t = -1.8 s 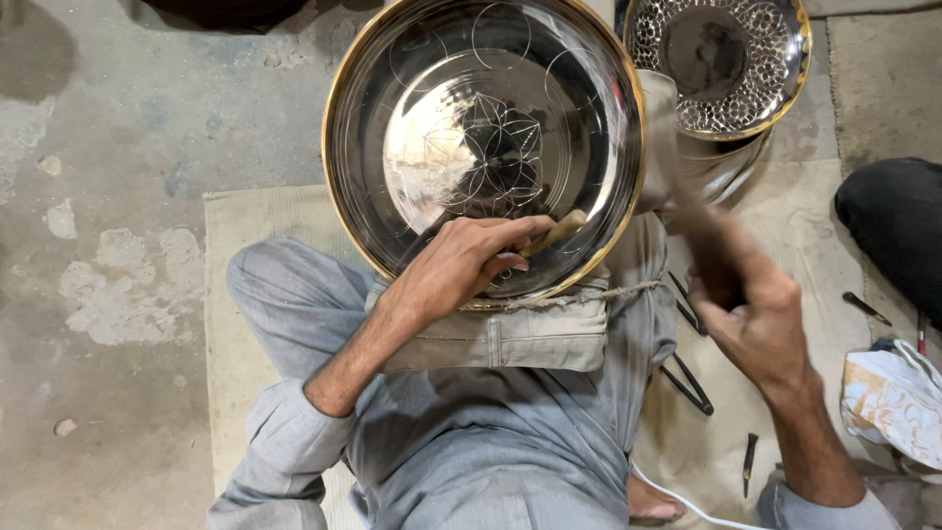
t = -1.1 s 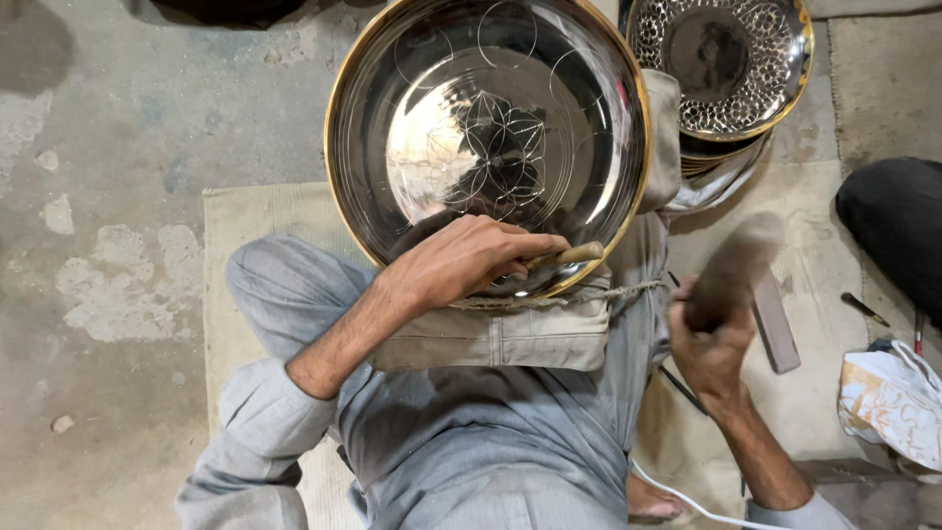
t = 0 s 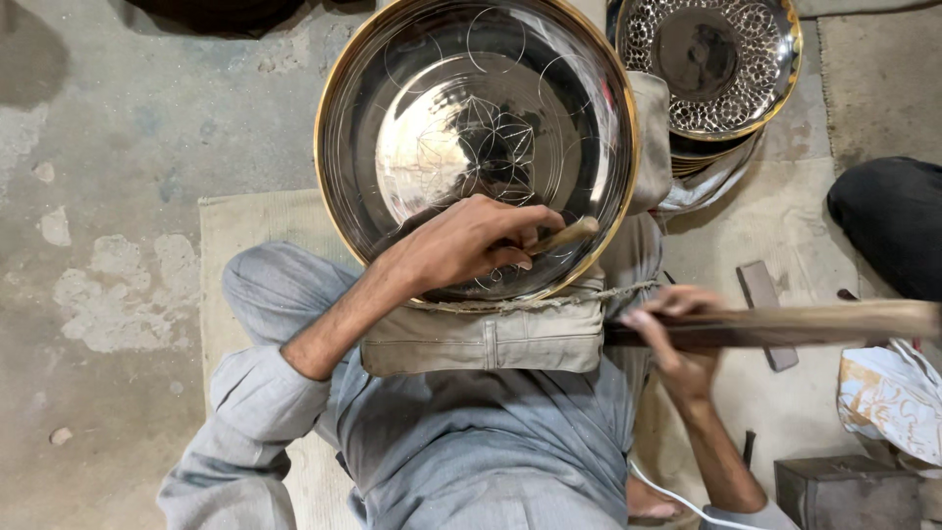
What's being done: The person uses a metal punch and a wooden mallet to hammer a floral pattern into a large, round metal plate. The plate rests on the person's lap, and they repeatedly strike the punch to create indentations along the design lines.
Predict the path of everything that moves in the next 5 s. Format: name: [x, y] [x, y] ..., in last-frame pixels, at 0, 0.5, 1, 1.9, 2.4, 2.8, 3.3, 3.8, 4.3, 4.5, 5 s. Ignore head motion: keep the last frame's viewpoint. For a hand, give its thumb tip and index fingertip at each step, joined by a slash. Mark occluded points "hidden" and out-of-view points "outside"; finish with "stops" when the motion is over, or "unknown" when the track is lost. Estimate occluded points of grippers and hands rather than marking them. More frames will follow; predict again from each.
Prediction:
metal punch: [562, 237] [575, 273] [574, 298] [560, 238] [514, 211] [493, 209] [493, 214] [506, 215] [532, 223] [538, 224] [556, 242]
wooden mallet stick: [765, 327] [676, 281] [689, 347] [701, 252] [660, 233] [648, 205] [637, 174] [646, 183] [642, 210] [651, 213] [650, 256]
left hand: [524, 264]/[562, 222] [530, 268]/[576, 251] [531, 262]/[581, 271] [515, 261]/[554, 221] [506, 245]/[517, 204] [505, 243]/[490, 194] [508, 246]/[490, 197] [509, 248]/[497, 198] [517, 258]/[525, 204] [519, 260]/[536, 206] [525, 268]/[559, 219]
right hand: [633, 312]/[667, 299] [639, 308]/[668, 297] [648, 319]/[665, 311] [688, 283]/[710, 251] [693, 288]/[700, 231] [688, 251]/[667, 184] [677, 214]/[644, 134] [688, 215]/[656, 145] [691, 255]/[687, 181] [696, 270]/[696, 195] [683, 303]/[703, 250]

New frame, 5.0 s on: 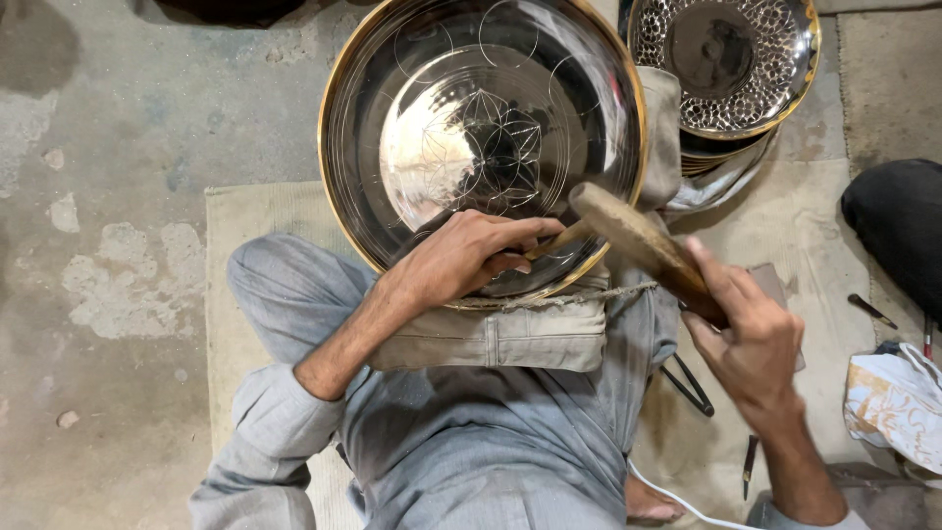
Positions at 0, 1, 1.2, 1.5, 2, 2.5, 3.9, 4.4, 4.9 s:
metal punch: [559, 240] [474, 192] [422, 188] [410, 185] [508, 211] [535, 228] [480, 212] [496, 213] [515, 191]
wooden mallet stick: [655, 256] [716, 241] [662, 187] [663, 127] [685, 129] [646, 218] [628, 171] [638, 191] [708, 248]
left hand: [528, 266]/[563, 218] [476, 232]/[482, 175] [438, 228]/[419, 165] [430, 230]/[406, 166] [499, 252]/[504, 193] [511, 258]/[536, 208] [493, 243]/[474, 196] [497, 244]/[491, 194] [509, 233]/[526, 189]
right hand: [688, 305]/[709, 252] [655, 284]/[674, 264] [619, 249]/[638, 218] [622, 202]/[650, 159] [645, 222]/[681, 157] [672, 284]/[688, 219] [672, 207]/[632, 135] [670, 224]/[652, 154] [687, 283]/[716, 230]

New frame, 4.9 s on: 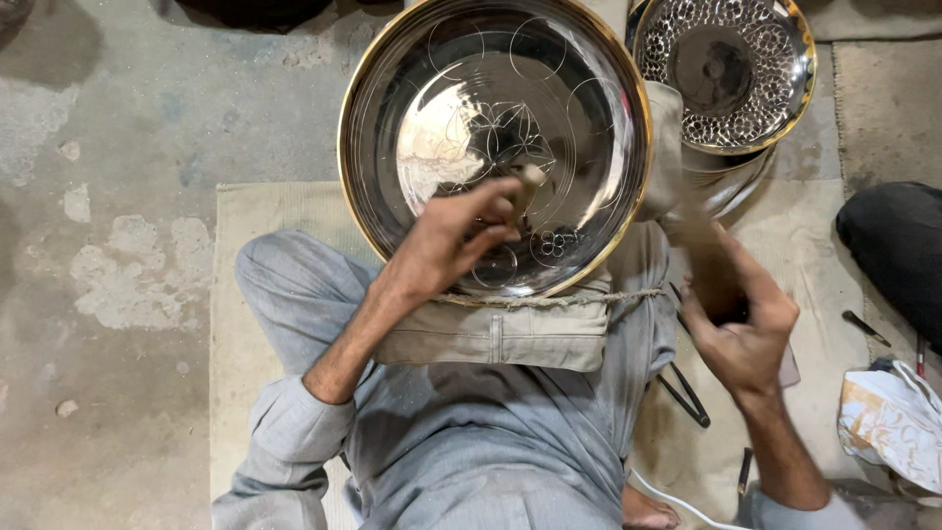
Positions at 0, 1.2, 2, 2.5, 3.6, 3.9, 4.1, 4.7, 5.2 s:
metal punch: [523, 196] [558, 251] [540, 224] [503, 206] [465, 220] stops
wooden mallet stick: [706, 258] [654, 273] [704, 212] [637, 128] [620, 161] [621, 153] [628, 165] [624, 157] [613, 160]
left hand: [515, 236]/[533, 193] [517, 258]/[559, 236] [512, 249]/[534, 202] [501, 240]/[501, 190] [490, 239]/[459, 210] [489, 241]/[462, 211] [489, 239]/[464, 212] [491, 236]/[463, 218] [493, 237]/[466, 210]
right hand: [685, 292]/[715, 240] [651, 302]/[697, 258] [677, 284]/[694, 213] [679, 208]/[673, 129] [627, 165]/[563, 117] [639, 163]/[574, 116] [642, 185]/[586, 117] [645, 182]/[589, 123] [624, 164]/[563, 123]

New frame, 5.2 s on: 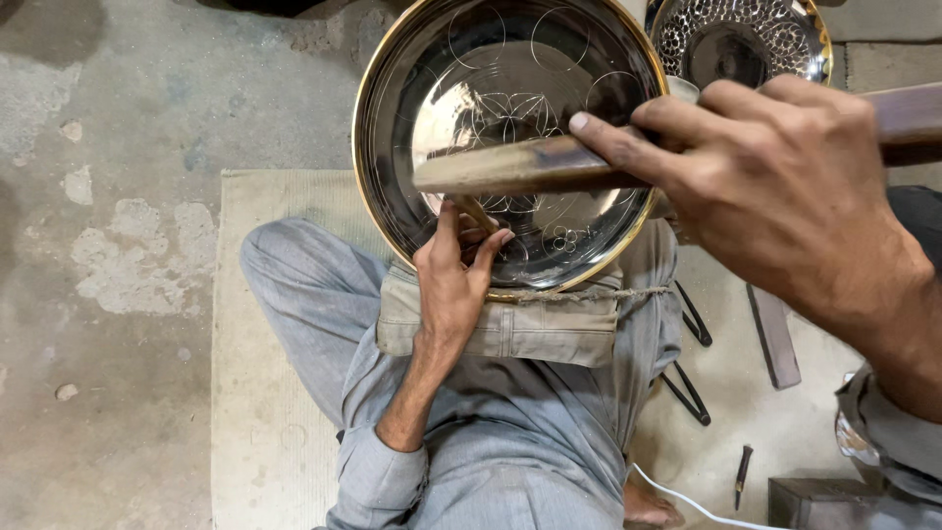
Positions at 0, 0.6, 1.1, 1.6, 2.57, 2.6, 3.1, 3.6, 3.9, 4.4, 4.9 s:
metal punch: [477, 215] [511, 201] [533, 204] [552, 218] [538, 217] [537, 217] [542, 220] [542, 218] [527, 208] [471, 220] [467, 220]
wooden mallet stick: [633, 155] [618, 130] [672, 150] [679, 203] [646, 221] [648, 213] [655, 226] [653, 205] [648, 152] [631, 150] [624, 153]
left hand: [502, 231]/[476, 202] [512, 232]/[504, 185] [524, 240]/[530, 190] [526, 249]/[551, 197] [519, 252]/[540, 199] [520, 253]/[540, 200] [524, 254]/[546, 197] [521, 255]/[538, 198] [513, 251]/[520, 196] [493, 248]/[464, 206] [499, 249]/[455, 206]
right hand: [642, 159]/[583, 115] [675, 201]/[664, 119] [692, 243]/[694, 168] [697, 276]/[699, 197] [691, 283]/[688, 205] [694, 282]/[695, 202] [696, 279]/[701, 211] [697, 255]/[693, 180] [679, 223]/[682, 141] [645, 166]/[614, 114] [633, 169]/[590, 116]

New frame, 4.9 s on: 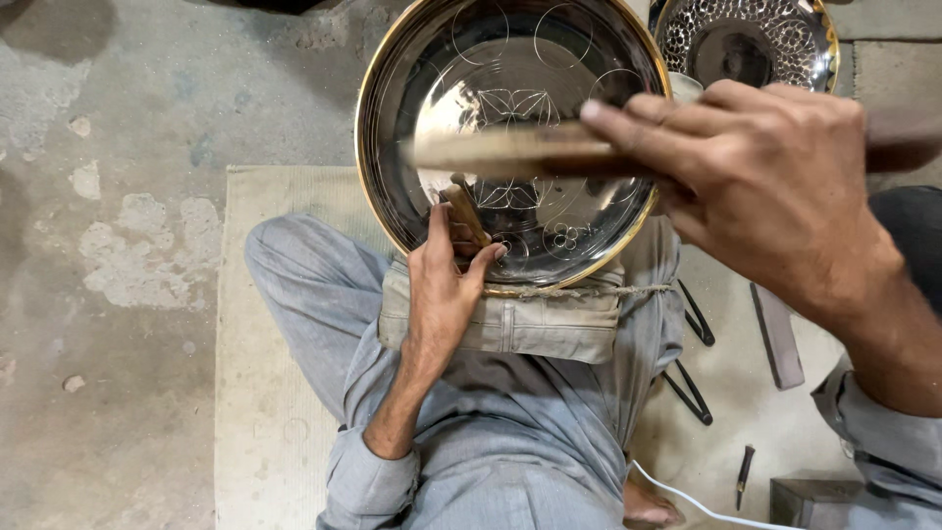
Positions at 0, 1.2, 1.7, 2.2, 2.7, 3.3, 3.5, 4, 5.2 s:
metal punch: [469, 216] [486, 215] [486, 212] [513, 212] [557, 228] [573, 263] [565, 239] [538, 209] [584, 275]
wooden mallet stick: [626, 150] [638, 155] [641, 156] [646, 174] [665, 233] [659, 293] [721, 286] [657, 160] [684, 327]
left hand: [501, 245]/[458, 202] [507, 239]/[481, 197] [506, 240]/[477, 197] [516, 244]/[507, 196] [528, 262]/[559, 212] [525, 271]/[574, 243] [521, 261]/[569, 231] [517, 247]/[542, 193] [549, 254]/[592, 256]
right hand: [635, 166]/[591, 112] [653, 196]/[623, 119] [650, 199]/[621, 124] [678, 210]/[656, 147] [696, 282]/[707, 210] [672, 318]/[689, 284] [676, 305]/[708, 278] [618, 227]/[652, 182] [648, 303]/[661, 300]

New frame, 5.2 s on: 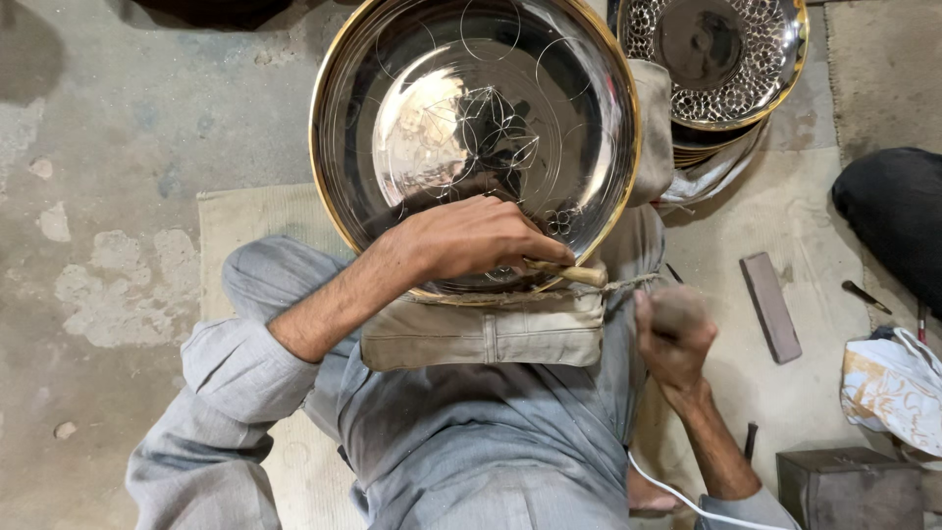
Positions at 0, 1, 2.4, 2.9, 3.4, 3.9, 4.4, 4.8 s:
metal punch: [570, 272] [559, 243] [491, 205] [468, 212] [468, 213] [535, 220] [550, 235] [558, 246]
wooden mallet stick: [677, 314] [644, 245] [595, 132] [571, 124] [547, 108] [620, 182] [641, 240] [728, 262]
left hand: [532, 254]/[576, 251] [517, 256]/[561, 228] [491, 242]/[483, 194] [487, 243]/[461, 203] [492, 246]/[465, 208] [517, 255]/[529, 205] [515, 265]/[548, 217] [514, 269]/[554, 230]
right hand: [639, 292]/[651, 288] [662, 278]/[686, 256] [652, 200]/[636, 112] [617, 181]/[573, 96] [625, 185]/[585, 93] [683, 240]/[671, 160] [686, 285]/[685, 227] [670, 292]/[691, 245]

